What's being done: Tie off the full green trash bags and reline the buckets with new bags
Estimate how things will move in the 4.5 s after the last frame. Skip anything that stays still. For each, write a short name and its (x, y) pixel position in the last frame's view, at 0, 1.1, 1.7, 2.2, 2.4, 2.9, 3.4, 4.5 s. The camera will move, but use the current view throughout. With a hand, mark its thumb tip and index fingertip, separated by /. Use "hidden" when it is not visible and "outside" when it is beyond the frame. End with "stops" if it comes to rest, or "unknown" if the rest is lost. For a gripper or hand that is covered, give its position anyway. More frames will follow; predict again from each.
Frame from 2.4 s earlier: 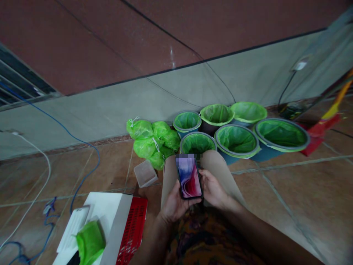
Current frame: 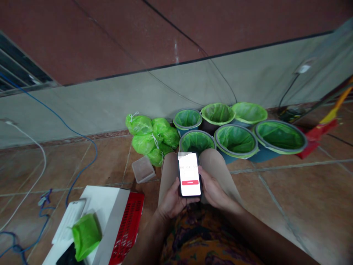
black smartphone: (189, 175) (190, 175) (190, 175) (189, 175) (189, 175) (188, 175) (188, 175) (180, 176)
right hand: (198, 166)/(189, 169) (199, 166)/(189, 169) (199, 166)/(189, 169) (199, 169)/(191, 169) (195, 177)/(192, 170) (194, 181)/(191, 172) (195, 177)/(192, 171) (188, 173)/(187, 174)

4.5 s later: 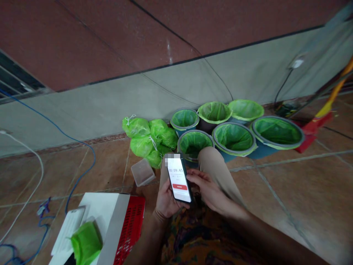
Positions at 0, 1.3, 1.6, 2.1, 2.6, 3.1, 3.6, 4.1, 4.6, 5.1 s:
black smartphone: (179, 179) (186, 177) (186, 177) (185, 177) (186, 177) (181, 178) (177, 180) (179, 179) (182, 178) (184, 178)
right hand: (186, 176)/(186, 177) (194, 172)/(191, 173) (195, 172)/(192, 173) (195, 173)/(192, 173) (194, 172)/(191, 174) (191, 175)/(189, 174) (185, 178)/(183, 179) (189, 176)/(187, 176) (192, 173)/(189, 172) (193, 174)/(189, 172)

